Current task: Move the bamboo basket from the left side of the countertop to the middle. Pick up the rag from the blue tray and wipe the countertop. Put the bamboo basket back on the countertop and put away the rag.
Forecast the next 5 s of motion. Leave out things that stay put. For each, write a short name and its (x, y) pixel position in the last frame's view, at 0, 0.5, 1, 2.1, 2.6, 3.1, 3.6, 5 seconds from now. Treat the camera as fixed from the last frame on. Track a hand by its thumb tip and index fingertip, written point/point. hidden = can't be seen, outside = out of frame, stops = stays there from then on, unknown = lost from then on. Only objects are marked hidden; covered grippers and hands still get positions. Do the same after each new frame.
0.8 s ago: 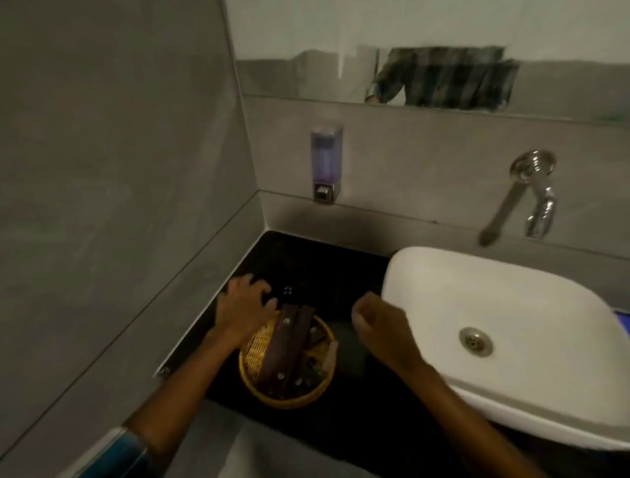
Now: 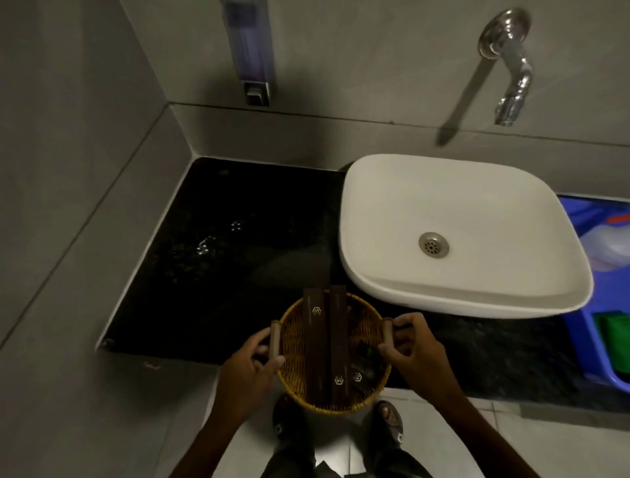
round bamboo basket with toiletries: (331, 352) (322, 342) (322, 342) (322, 342) (322, 342) (322, 342) (322, 342) (285, 329)
green folded rag: (616, 341) (616, 341) (611, 344) (209, 284) (205, 246) (222, 225) (256, 237) (242, 251)
left hand: (282, 360)/(273, 329) (457, 304)/(450, 276) outside (179, 277)/(169, 256) (218, 253)/(195, 234) (230, 239)/(226, 215) (270, 262)/(270, 237) (241, 293)/(238, 282)
right hand: (381, 347)/(393, 328) (552, 334)/(565, 339) outside (228, 272)/(234, 271) (293, 230)/(312, 219) (299, 229)/(314, 218) (304, 228)/(310, 215) (327, 330)/(337, 311)

